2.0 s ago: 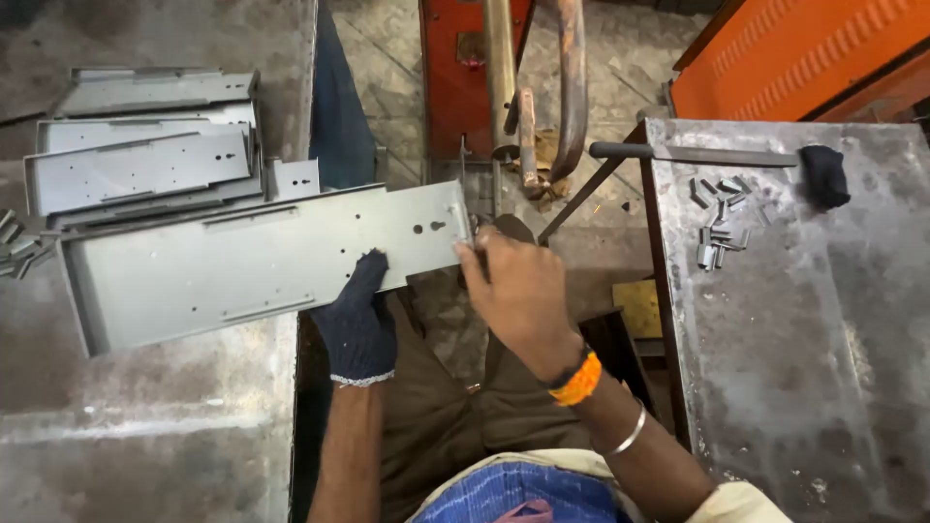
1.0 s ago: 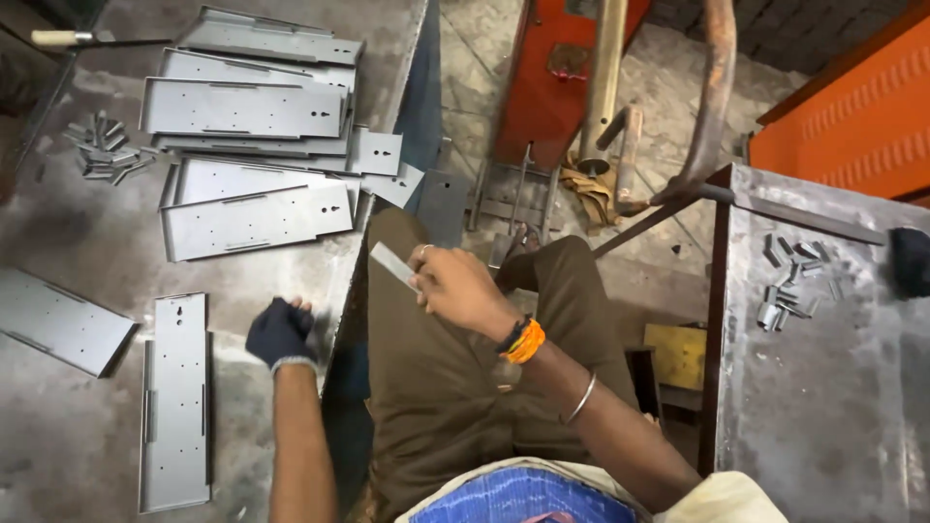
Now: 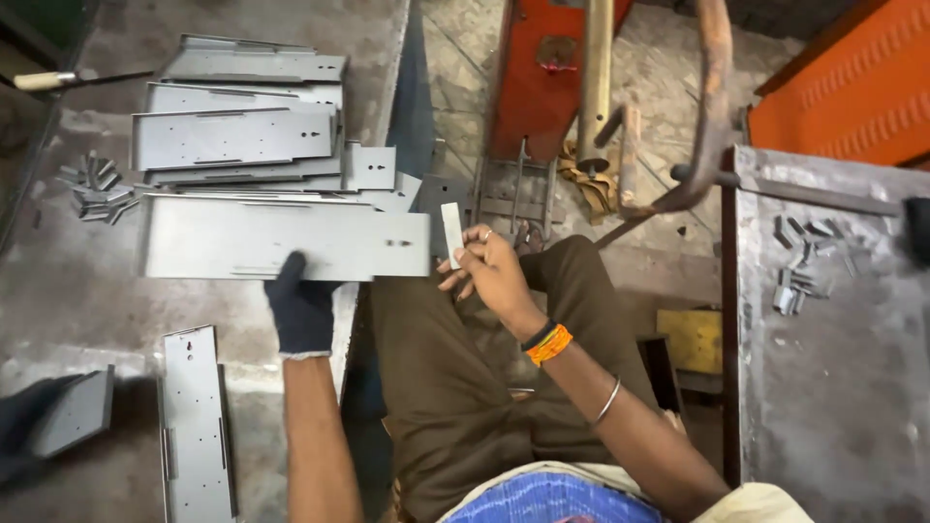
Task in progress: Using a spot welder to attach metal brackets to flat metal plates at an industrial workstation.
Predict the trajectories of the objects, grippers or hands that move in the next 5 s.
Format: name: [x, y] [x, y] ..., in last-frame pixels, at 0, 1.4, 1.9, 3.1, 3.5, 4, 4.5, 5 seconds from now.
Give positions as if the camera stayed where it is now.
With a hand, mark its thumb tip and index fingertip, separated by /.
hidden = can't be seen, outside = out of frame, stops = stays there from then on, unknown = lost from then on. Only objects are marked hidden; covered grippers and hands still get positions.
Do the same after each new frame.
grey flanged metal plate: [288, 240] [611, 244] [630, 254] [529, 269] [519, 268] [532, 289] [567, 219] [573, 223]
small flat metal strip: [452, 235] [795, 303] [852, 304] [585, 272] [576, 261] [720, 275] [731, 272] [726, 244]
small metal bracket: hidden hidden hidden [571, 264] [563, 253] [709, 265] [734, 238] [726, 215]
left hand: [300, 257]/[294, 234] [594, 257]/[590, 245] [613, 272]/[604, 259] [549, 276]/[528, 259] [552, 276]/[543, 266] [533, 339]/[552, 301] [593, 281]/[611, 248] [611, 231]/[605, 216]
right hand: [458, 248]/[457, 245] [784, 305]/[805, 304] [825, 305]/[823, 310] [590, 281]/[587, 269] [589, 279]/[588, 261] [708, 288]/[739, 271] [723, 262]/[734, 236] [722, 231]/[721, 242]

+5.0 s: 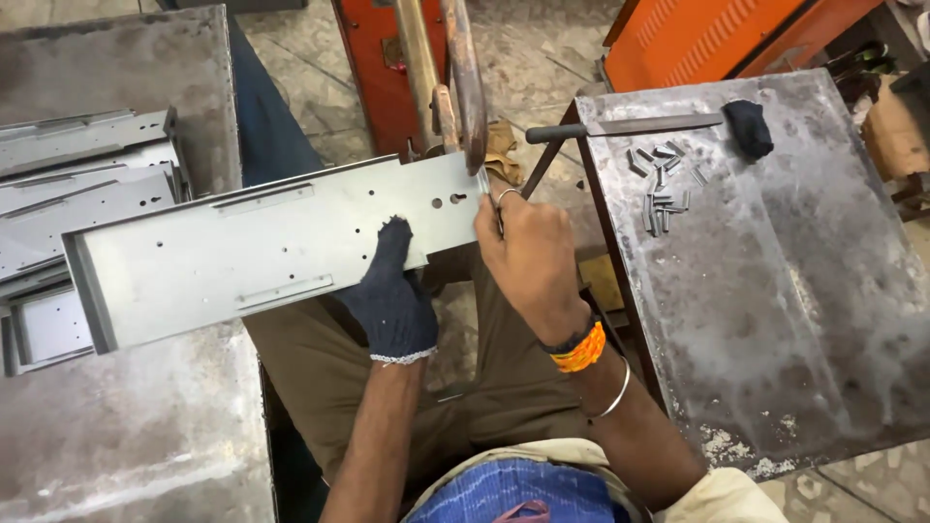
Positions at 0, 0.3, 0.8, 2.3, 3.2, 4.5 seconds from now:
grey flanged metal plate: [276, 247] [271, 240] [301, 250] [147, 405] [214, 434] [214, 434]
grey flanged metal plate: [46, 327] [46, 327] [46, 327] [46, 327] [103, 324] [377, 261]
small flat metal strip: [494, 211] [484, 209] hidden hidden [245, 327] [630, 235]
left hand: [398, 228]/[391, 215] [388, 253]/[392, 222] [403, 238]/[378, 210] [263, 330]/[244, 330] [171, 325]/[176, 338] [427, 276]/[427, 261]
right hand: [482, 200]/[492, 209] [470, 206]/[489, 220] [478, 240]/[497, 232] [349, 315]/[370, 316] [256, 331]/[280, 332] [615, 240]/[623, 240]

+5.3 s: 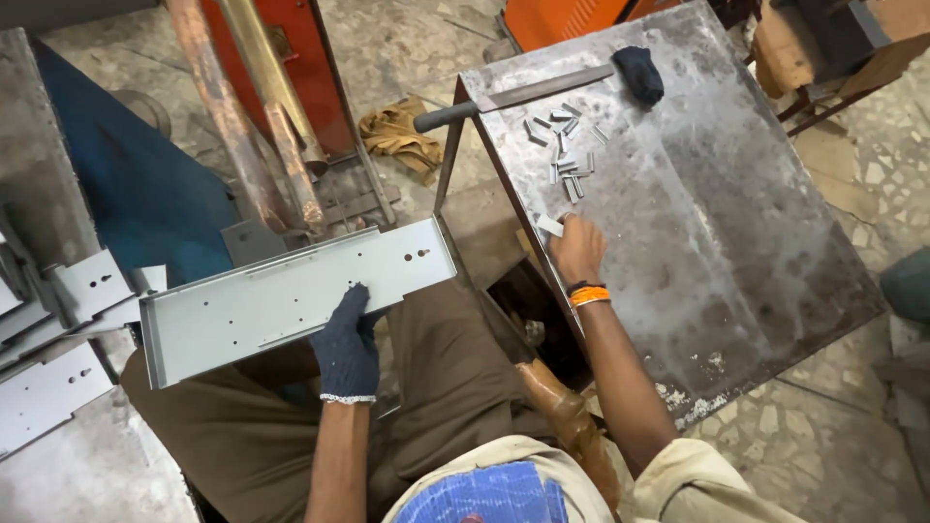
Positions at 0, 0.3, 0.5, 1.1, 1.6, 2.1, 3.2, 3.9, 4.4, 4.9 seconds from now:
grey flanged metal plate: [298, 299] [306, 296] [310, 293] [316, 291] [286, 325] [268, 359] [71, 403] [37, 409] outside [49, 379]
small flat metal strip: [551, 225] [541, 223] [535, 220] [561, 206] [409, 287] [369, 317] [370, 281] [359, 276] [340, 262] [355, 279]
small metal bracket: hidden hidden hidden hidden [385, 288] [347, 315] [341, 242] [339, 250] [323, 244] [335, 260]
left hand: [353, 299]/[356, 284] [361, 302]/[363, 287] [368, 297]/[369, 280] [373, 309]/[364, 284] [384, 304]/[380, 289] [376, 329]/[371, 310] [294, 355]/[291, 315] [278, 358]/[277, 316] [242, 323]/[238, 290] [276, 334]/[278, 301]
right hand: [559, 230]/[559, 225] [551, 229]/[556, 225] [540, 233]/[553, 226] [554, 209]/[571, 207] [399, 295]/[408, 280] [381, 323]/[376, 310] [346, 269]/[354, 247] [340, 272]/[362, 269] [324, 278]/[368, 288] [340, 287]/[346, 265]

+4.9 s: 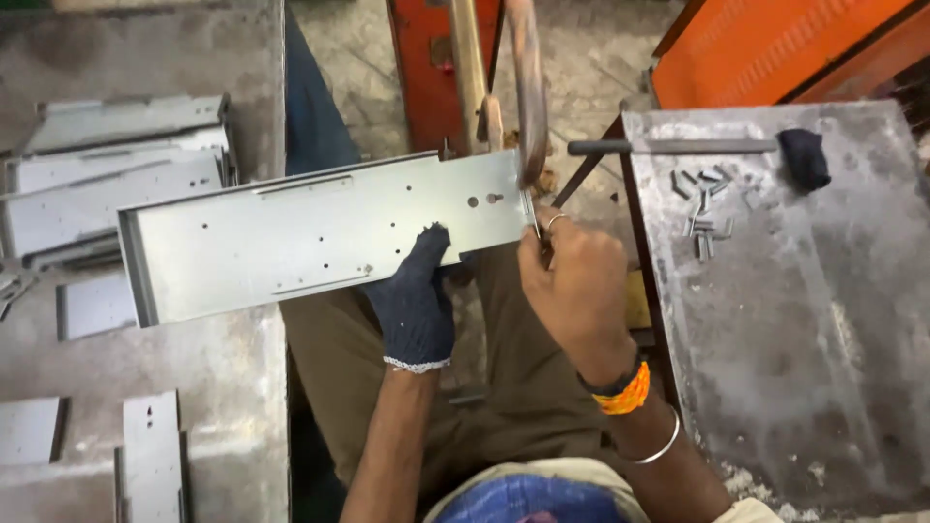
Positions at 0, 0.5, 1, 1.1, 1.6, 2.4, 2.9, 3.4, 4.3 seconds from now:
grey flanged metal plate: [327, 232] [219, 426] outside [140, 463] stops
grey flanged metal plate: [96, 305] [96, 305] [96, 305] [96, 305] [101, 287] [162, 297] [523, 234] [528, 241] [508, 257]
small flat metal strip: [536, 225] [380, 293] [260, 345] [272, 334] [308, 326] [453, 250] [711, 234] [696, 220] [583, 253]
left hand: [431, 263]/[441, 235] [302, 384]/[280, 376] [159, 427]/[182, 421] [213, 394]/[222, 393] [176, 295]/[192, 310] [232, 313]/[224, 289] [502, 259]/[496, 245] [519, 271]/[511, 258] [528, 286]/[519, 264]
right hand: [524, 228]/[529, 212] [331, 337]/[352, 335] [274, 358]/[300, 353] [284, 344]/[308, 340] [320, 334]/[342, 335] [463, 258]/[458, 255] [688, 231]/[688, 239] [673, 223]/[676, 225] [589, 252]/[593, 250]

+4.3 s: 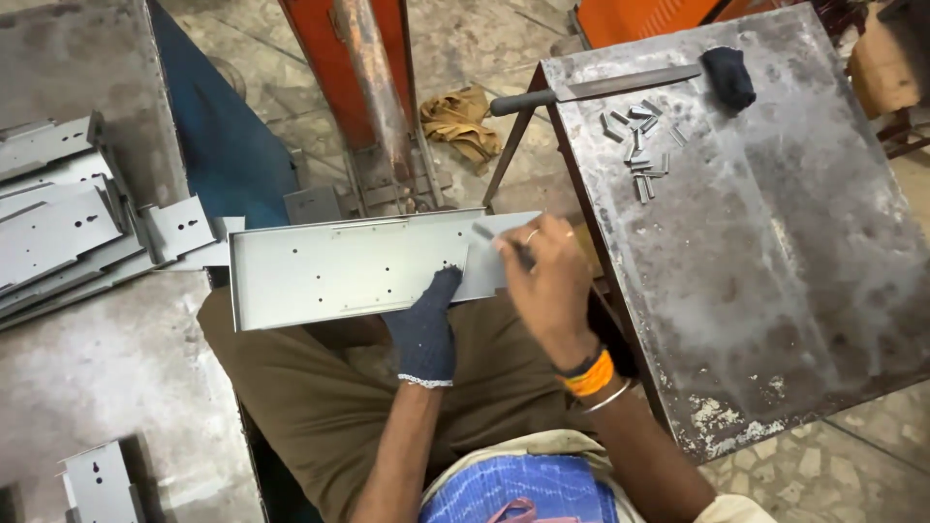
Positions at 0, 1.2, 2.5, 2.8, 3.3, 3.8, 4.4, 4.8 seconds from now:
grey flanged metal plate: [385, 269] [366, 288] [258, 317] [182, 294] [152, 310] [139, 286] [128, 265] [144, 268]
small flat metal strip: [497, 241] [440, 269] [486, 249] [456, 234] [437, 229] [435, 204] [436, 218] [437, 218]
small metal bracket: [478, 230] [422, 267] [467, 212] [431, 185] [419, 197] [421, 185] [425, 205] [424, 200]
left hand: [455, 282]/[440, 260] [429, 279]/[413, 265] [366, 339]/[360, 296] [353, 302]/[355, 267] [338, 307]/[338, 270] [332, 263]/[318, 240] [319, 284]/[328, 239] [326, 279]/[327, 233]
right hand: [503, 240]/[508, 237] [459, 281]/[445, 261] [472, 242]/[476, 226] [437, 214]/[445, 188] [418, 212]/[438, 221] [417, 206]/[432, 198] [425, 222]/[433, 193] [430, 231]/[440, 213]

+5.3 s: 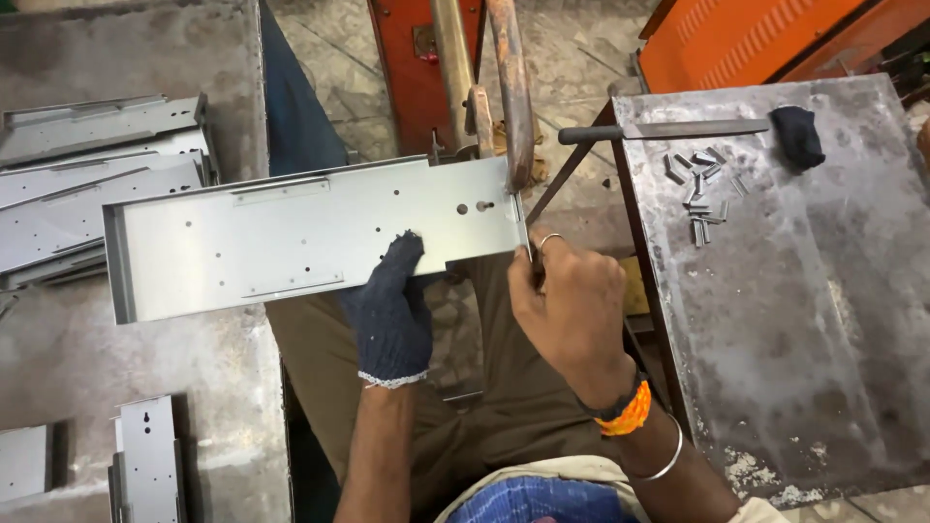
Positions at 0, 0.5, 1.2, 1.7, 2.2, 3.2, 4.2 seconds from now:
grey flanged metal plate: [315, 235] [330, 240] [166, 494] [77, 518] stops
grey flanged metal plate: hidden hidden hidden [41, 286] [50, 261] [241, 266] [537, 250]
small flat metal strip: [525, 235] [530, 247] [322, 350] [296, 351] [240, 276] [396, 261] [696, 235]
small metal bracket: [517, 214] [524, 231] hidden hidden hidden hidden hidden
left hand: [404, 289]/[414, 245] [414, 290]/[422, 250] [254, 404]/[238, 395] [211, 421]/[215, 418] [158, 231]/[164, 231] [331, 293]/[316, 267] [499, 294]/[518, 271]
right hand: [521, 251]/[530, 248] [525, 270]/[534, 265] [331, 365]/[356, 361] [308, 360]/[323, 353] [244, 280]/[242, 277] [391, 262]/[386, 258] [685, 239]/[690, 235]

